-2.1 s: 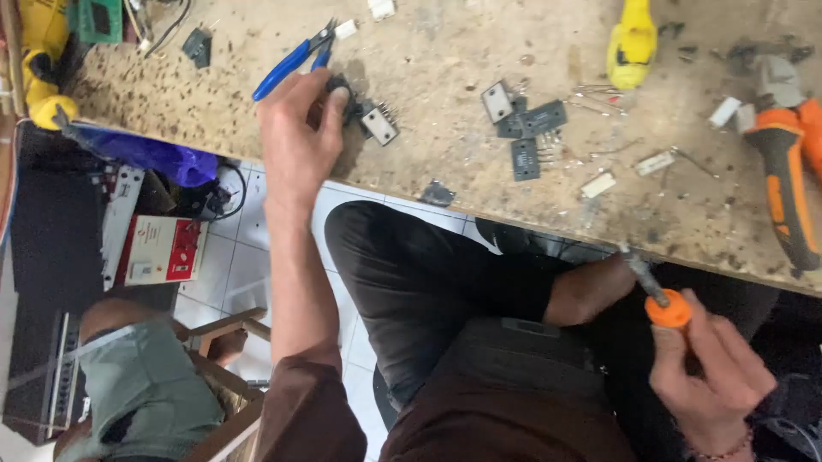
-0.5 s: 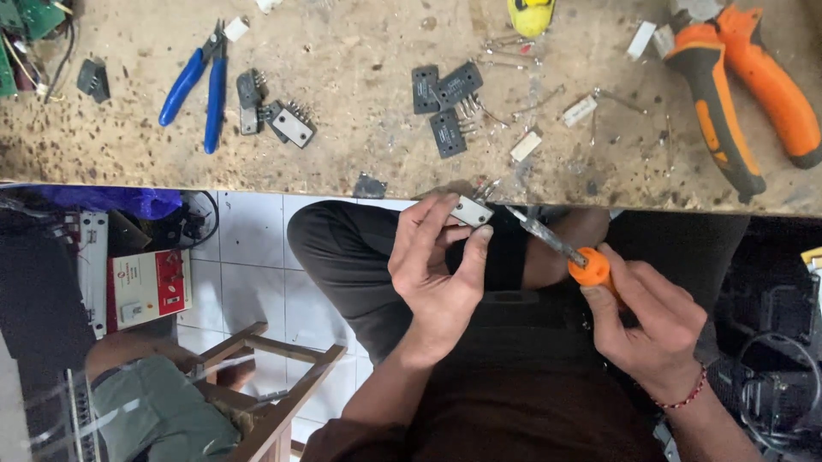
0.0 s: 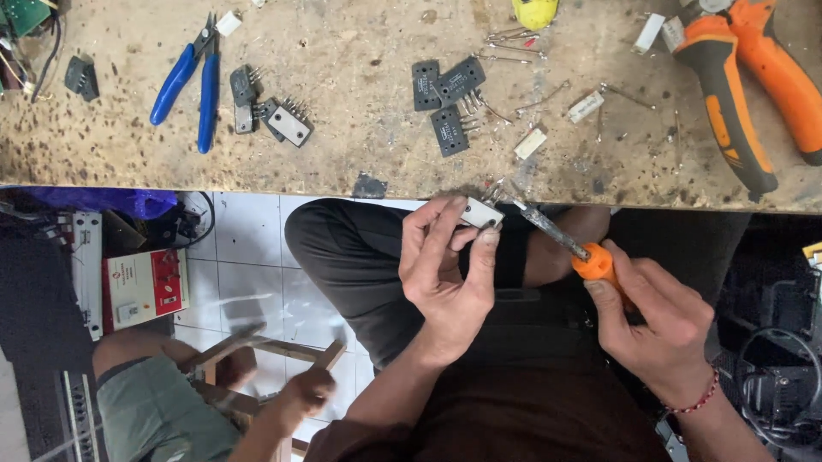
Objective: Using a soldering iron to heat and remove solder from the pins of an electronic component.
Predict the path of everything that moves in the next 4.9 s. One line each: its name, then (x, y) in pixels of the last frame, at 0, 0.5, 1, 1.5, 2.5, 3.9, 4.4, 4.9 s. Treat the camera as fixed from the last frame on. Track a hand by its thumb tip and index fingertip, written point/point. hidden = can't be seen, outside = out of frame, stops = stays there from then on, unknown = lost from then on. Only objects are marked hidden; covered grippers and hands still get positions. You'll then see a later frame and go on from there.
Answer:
orange-handled soldering iron: (592, 262) (592, 263) (600, 264) (597, 270) (609, 279) (600, 277) (592, 281) (589, 280)
left hand: (490, 231)/(462, 202) (485, 231)/(452, 210) (485, 225)/(467, 207) (487, 229)/(474, 213) (478, 222)/(482, 214) (485, 216)/(473, 202) (483, 216)/(474, 204) (478, 214)/(470, 199)
right hand: (592, 276)/(607, 245) (591, 274)/(608, 245) (601, 271)/(620, 247) (598, 281)/(615, 253) (608, 295)/(631, 263) (596, 289)/(618, 259) (594, 300)/(610, 267) (590, 299)/(607, 266)

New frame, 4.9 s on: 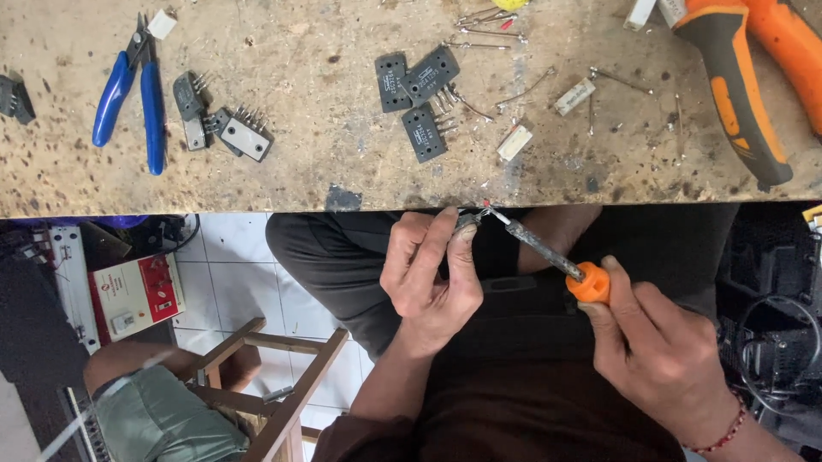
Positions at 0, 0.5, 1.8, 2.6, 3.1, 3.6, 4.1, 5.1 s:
left hand: (462, 228)/(453, 213) (455, 225)/(458, 208) (461, 229)/(447, 209) (457, 232)/(440, 217) (453, 235)/(432, 222) (455, 234)/(434, 217) (458, 227)/(438, 222) (460, 230)/(440, 224)
right hand: (588, 302)/(605, 266) (597, 296)/(623, 259) (595, 303)/(616, 265) (582, 297)/(605, 262) (589, 301)/(616, 265) (585, 299)/(607, 262) (592, 282)/(617, 266) (590, 295)/(620, 264)

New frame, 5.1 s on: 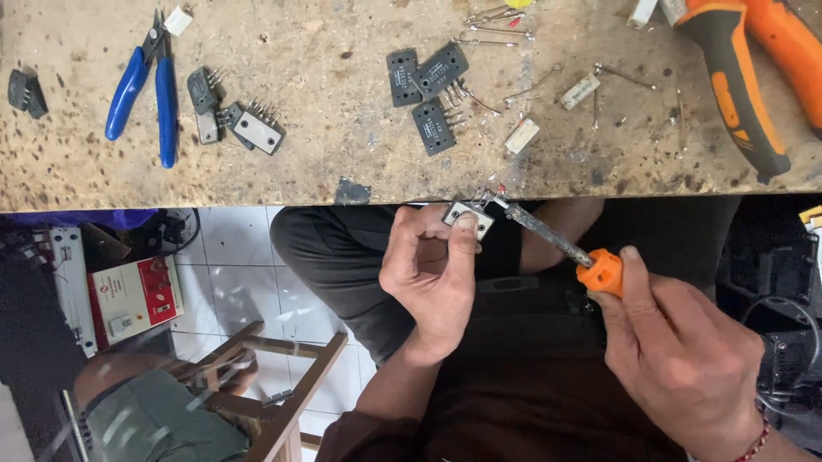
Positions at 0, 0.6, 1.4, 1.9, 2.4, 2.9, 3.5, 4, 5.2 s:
orange-handled soldering iron: (600, 269) (603, 267) (605, 275) (595, 273) (584, 280) (607, 265) (610, 280) (613, 274) (595, 269)
black power transistor with metal back: (467, 219) (466, 221) (466, 223) (469, 223) (470, 224) (462, 227) (421, 241) (424, 237) (461, 219)
left hand: (469, 218)/(449, 212) (466, 221)/(450, 213) (473, 223)/(451, 217) (470, 227)/(451, 215) (473, 226)/(452, 217) (463, 230)/(445, 221) (423, 244)/(398, 235) (426, 240)/(403, 229) (465, 225)/(444, 208)
right hand: (595, 285)/(625, 253) (598, 281)/(629, 251) (603, 280)/(629, 262) (599, 296)/(615, 257) (593, 306)/(588, 272) (614, 289)/(620, 254) (612, 304)/(632, 263) (614, 296)/(638, 257) (594, 286)/(618, 252)

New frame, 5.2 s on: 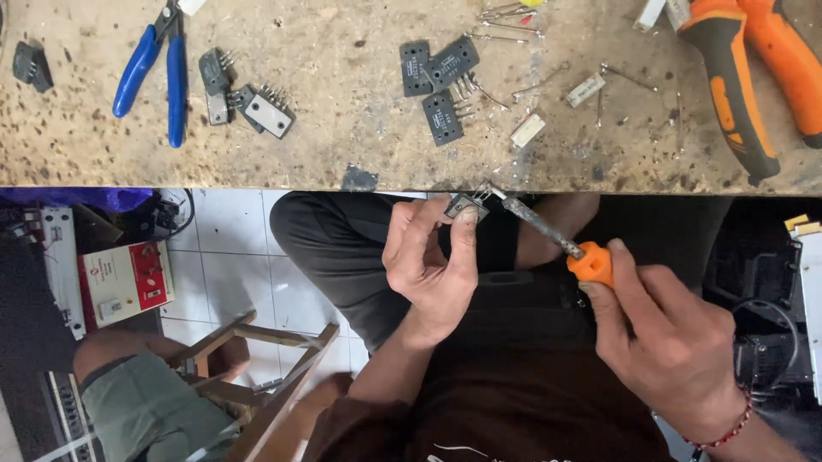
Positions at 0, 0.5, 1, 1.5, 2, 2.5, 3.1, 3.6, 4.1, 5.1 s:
orange-handled soldering iron: (590, 262) (585, 274) (581, 271) (562, 273) (555, 280) (557, 288) (615, 253) (620, 289) (595, 275) (594, 267)
left hand: (469, 214)/(449, 196) (473, 216)/(452, 204) (473, 218)/(455, 207) (469, 215)/(451, 196) (472, 216)/(453, 197) (472, 215)/(458, 198) (459, 218)/(446, 211) (459, 218)/(438, 206) (469, 239)/(494, 237) (477, 209)/(479, 220)
right hand: (588, 278)/(613, 246) (588, 297)/(601, 255) (585, 292)/(594, 253) (571, 293)/(587, 328) (572, 294)/(546, 317) (575, 296)/(530, 307) (615, 275)/(639, 235) (625, 309)/(643, 277) (599, 294)/(617, 259) (594, 282)/(619, 248)

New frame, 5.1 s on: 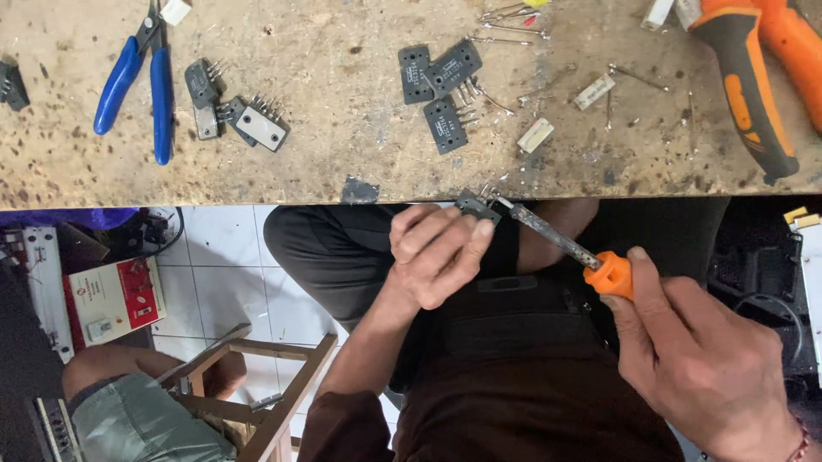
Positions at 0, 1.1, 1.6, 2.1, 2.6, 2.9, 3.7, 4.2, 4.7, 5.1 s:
orange-handled soldering iron: (609, 273) (611, 272) (613, 263) (609, 263) (612, 268) (622, 270) (594, 286) (628, 258) (620, 266) (615, 270)
black power transistor with metal back: (478, 208) (481, 217) (477, 217) (476, 217) (476, 219) (476, 220) (482, 225) (484, 220) stops
left hand: (485, 218)/(488, 229) (479, 223)/(422, 211) (477, 220)/(420, 215) (476, 220)/(421, 210) (476, 222)/(422, 211) (478, 227)/(423, 216) (483, 230)/(427, 220) (482, 224)/(427, 211) stops
right hand: (609, 289)/(634, 253) (614, 289)/(638, 253) (617, 282)/(637, 243) (614, 281)/(634, 245) (617, 287)/(634, 251) (630, 286)/(650, 252) (611, 312)/(593, 336) (632, 281)/(649, 241) (623, 288)/(646, 249) (617, 287)/(639, 251)

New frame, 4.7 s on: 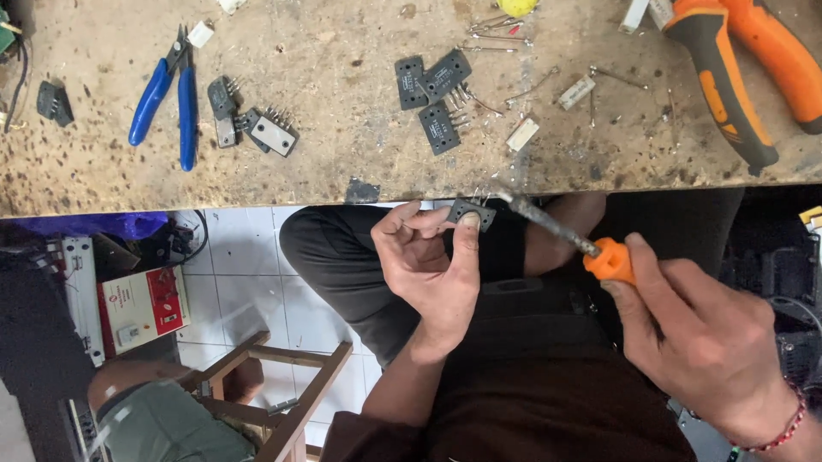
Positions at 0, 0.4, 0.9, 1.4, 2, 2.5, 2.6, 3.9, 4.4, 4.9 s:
left hand: (471, 219)/(418, 209) (470, 217)/(419, 204) (472, 222)/(419, 212) (460, 220)/(417, 211) (461, 232)/(429, 213) (457, 229)/(422, 213) (458, 229)/(423, 212) (461, 218)/(418, 214) (478, 219)/(449, 214) (476, 221)/(442, 217)

